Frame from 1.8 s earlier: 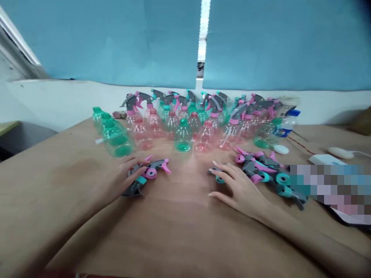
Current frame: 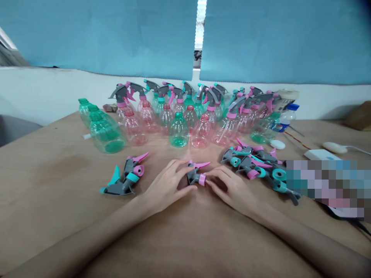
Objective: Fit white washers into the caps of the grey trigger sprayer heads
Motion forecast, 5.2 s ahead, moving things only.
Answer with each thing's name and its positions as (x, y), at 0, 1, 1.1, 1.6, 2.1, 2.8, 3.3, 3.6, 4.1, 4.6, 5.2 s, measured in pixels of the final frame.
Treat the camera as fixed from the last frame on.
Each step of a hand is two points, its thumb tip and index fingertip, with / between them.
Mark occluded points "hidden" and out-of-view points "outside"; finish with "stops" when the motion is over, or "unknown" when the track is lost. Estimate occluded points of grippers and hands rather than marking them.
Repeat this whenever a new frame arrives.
grey sprayer head with pink cap: (196, 175) (191, 173) (194, 171) (205, 179) (202, 178) (202, 179) (205, 180) (206, 182) (207, 183) (204, 180) (205, 178)
grey sprayer head with teal cap: (121, 185) (165, 171) (167, 170) (164, 173) stops
grey sprayer head with pink cap: (133, 166) (178, 162) (180, 159) stops
small white washer: hidden hidden hidden hidden (206, 179) (205, 179) (208, 181) (209, 181) (210, 185) (210, 181) (218, 171)
left hand: (195, 187)/(198, 169) (184, 185)/(183, 163) (188, 184)/(188, 162) (209, 189)/(210, 178) (210, 185)/(206, 176) (208, 185)/(208, 173) (211, 186)/(210, 176) (211, 187)/(211, 178) (210, 188)/(210, 182) (211, 187)/(210, 179) (212, 189)/(210, 176)
right hand: (211, 182)/(205, 179) (197, 186)/(194, 169) (199, 180)/(197, 171) (205, 188)/(210, 174) (209, 187)/(209, 180) (206, 190)/(204, 177) (206, 190)/(207, 179) (207, 191)/(209, 181) (206, 189)/(211, 185) (206, 189)/(216, 195) (220, 170)/(219, 180)

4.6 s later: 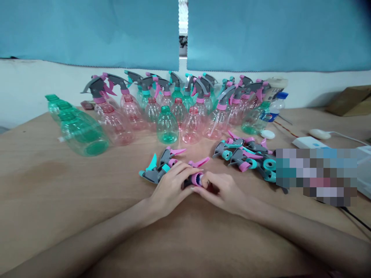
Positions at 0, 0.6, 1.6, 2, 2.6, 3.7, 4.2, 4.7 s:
small white washer: (201, 179) (209, 168) (212, 161) (201, 178) (200, 180) (195, 174) (196, 176) (196, 176)
left hand: (202, 185)/(201, 176) (203, 187)/(201, 173) (203, 187)/(200, 173) (205, 188)/(201, 175) (205, 190)/(201, 177) (196, 181)/(198, 170) (202, 185)/(199, 173) (202, 183)/(199, 173)
right hand: (197, 189)/(208, 193) (211, 167)/(210, 177) (213, 160)/(210, 164) (200, 177)/(207, 181) (206, 179)/(205, 178) (202, 175)/(205, 174) (200, 175)/(208, 180) (202, 175)/(200, 183)

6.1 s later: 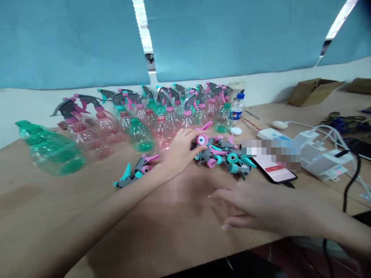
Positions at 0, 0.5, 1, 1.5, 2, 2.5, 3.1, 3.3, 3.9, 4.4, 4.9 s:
grey sprayer head with pink cap: (201, 140) (211, 154) stops
grey sprayer head with teal cap: (128, 180) (128, 180) (136, 183) (136, 184) (146, 187) (162, 180) (161, 181) (163, 181) (166, 184) (168, 187) (169, 188)
small white washer: hidden hidden hidden hidden (147, 187) (163, 180) (163, 180) (164, 182) (167, 184) (169, 188) (169, 187)
left hand: (205, 149)/(205, 137) (189, 170)/(196, 166) (145, 190)/(137, 179) (138, 193)/(133, 189) (146, 196)/(144, 189) (162, 186)/(165, 176) (163, 186)/(165, 175) (164, 187)/(166, 176) (166, 190)/(170, 178) (168, 191)/(170, 185) (169, 193)/(171, 188)
right hand: (227, 226)/(216, 208) (220, 223)/(220, 213) (177, 199)/(179, 196) (157, 192)/(160, 189) (167, 191)/(170, 191) (174, 187)/(170, 182) (170, 196)/(163, 181) (170, 196)/(165, 181) (170, 197)/(166, 185) (171, 200)/(168, 193) (171, 200)/(170, 196)

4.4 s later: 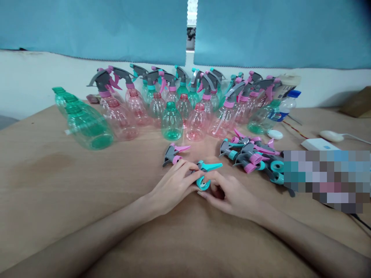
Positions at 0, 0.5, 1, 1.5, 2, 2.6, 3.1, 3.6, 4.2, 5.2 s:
grey sprayer head with teal cap: (202, 181) (202, 182) (200, 178) (201, 180) (199, 178) (197, 175) (201, 179) stops
left hand: (203, 186)/(203, 180) (202, 187)/(203, 182) (200, 184)/(204, 176) (203, 186)/(205, 177) (200, 183)/(202, 173) (199, 183)/(202, 168) (203, 188)/(205, 174) (203, 187)/(205, 173) (203, 187)/(205, 173) (203, 187)/(203, 175)
right hand: (204, 195)/(203, 188) (204, 196)/(205, 192) (204, 191)/(211, 193) (203, 183)/(215, 193) (206, 180)/(209, 191) (210, 178)/(211, 189) (206, 184)/(216, 195) (210, 185)/(209, 182) (210, 187)/(207, 180) (206, 185)/(204, 181)

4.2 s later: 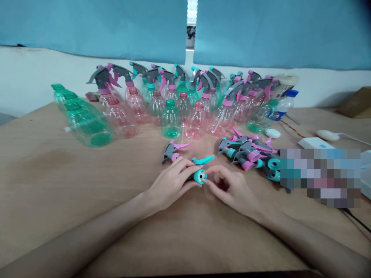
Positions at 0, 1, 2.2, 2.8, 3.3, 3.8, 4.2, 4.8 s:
grey sprayer head with teal cap: (199, 175) (198, 177) (198, 174) (199, 176) (199, 175) (202, 183) (210, 177) (255, 168)
grey sprayer head with pink cap: (172, 152) (172, 152) (172, 152) (172, 152) (172, 152) (172, 152) (172, 152) (179, 156)
small white washer: (202, 176) (202, 177) (199, 175) (200, 177) (200, 176) (204, 185) (217, 179) hidden
left hand: (201, 184)/(203, 171) (201, 184)/(201, 172) (199, 182)/(201, 172) (200, 183)/(202, 173) (200, 182)/(202, 171) (204, 192)/(206, 179) (199, 183)/(201, 165) (182, 165)/(184, 154)
right hand: (208, 184)/(205, 177) (205, 182)/(202, 179) (205, 191)/(199, 183) (202, 189)/(199, 179) (202, 189)/(198, 176) (200, 196)/(205, 177) (209, 182)/(209, 174) (245, 150)/(248, 159)

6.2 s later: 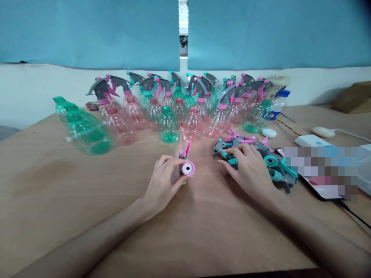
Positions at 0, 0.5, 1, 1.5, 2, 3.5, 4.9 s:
grey sprayer head with teal cap: (234, 163) (241, 168) stops
grey sprayer head with pink cap: (185, 168) (187, 172) (191, 178) (191, 177) (191, 177) (195, 184) (194, 182)
small white washer: (187, 168) (190, 173) (194, 178) (194, 177) (193, 177) hidden hidden
left hand: (188, 174)/(188, 166) (191, 178)/(194, 166) (196, 183)/(196, 173) (198, 184)/(197, 173) (195, 182)/(196, 173) (199, 190)/(202, 181) (198, 187)/(199, 182)
right hand: (223, 160)/(226, 155) (209, 180)/(205, 179) (203, 190)/(199, 173) (199, 193)/(196, 175) (196, 197)/(192, 175) (196, 198)/(199, 193) (202, 188)/(200, 187)

